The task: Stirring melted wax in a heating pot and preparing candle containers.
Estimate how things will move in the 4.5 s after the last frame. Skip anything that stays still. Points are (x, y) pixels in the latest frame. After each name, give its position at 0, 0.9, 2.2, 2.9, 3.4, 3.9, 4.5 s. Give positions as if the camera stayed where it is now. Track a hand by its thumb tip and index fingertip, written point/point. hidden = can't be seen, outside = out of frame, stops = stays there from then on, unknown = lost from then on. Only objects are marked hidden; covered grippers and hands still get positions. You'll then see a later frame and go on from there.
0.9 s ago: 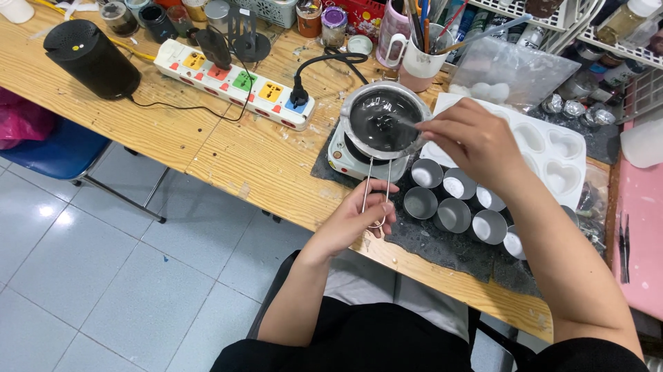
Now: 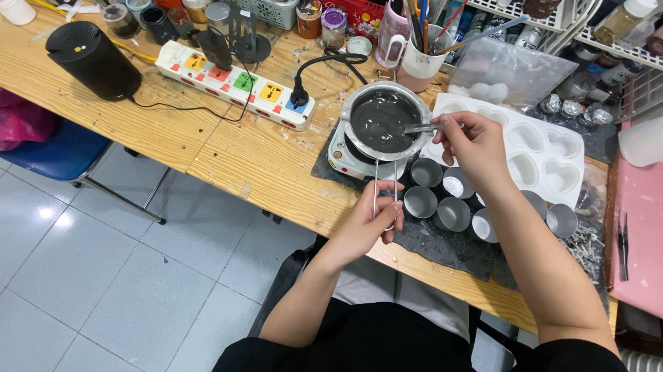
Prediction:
metal spoon: (421, 128) (406, 120) (411, 128) (414, 130) (410, 131) (413, 132) (419, 136)
right hand: (444, 118)/(434, 123) (453, 123)/(444, 123) (458, 126)/(447, 129) (458, 127)/(448, 129) (456, 130)/(447, 131) (453, 134)/(444, 134) (451, 147)/(442, 140)

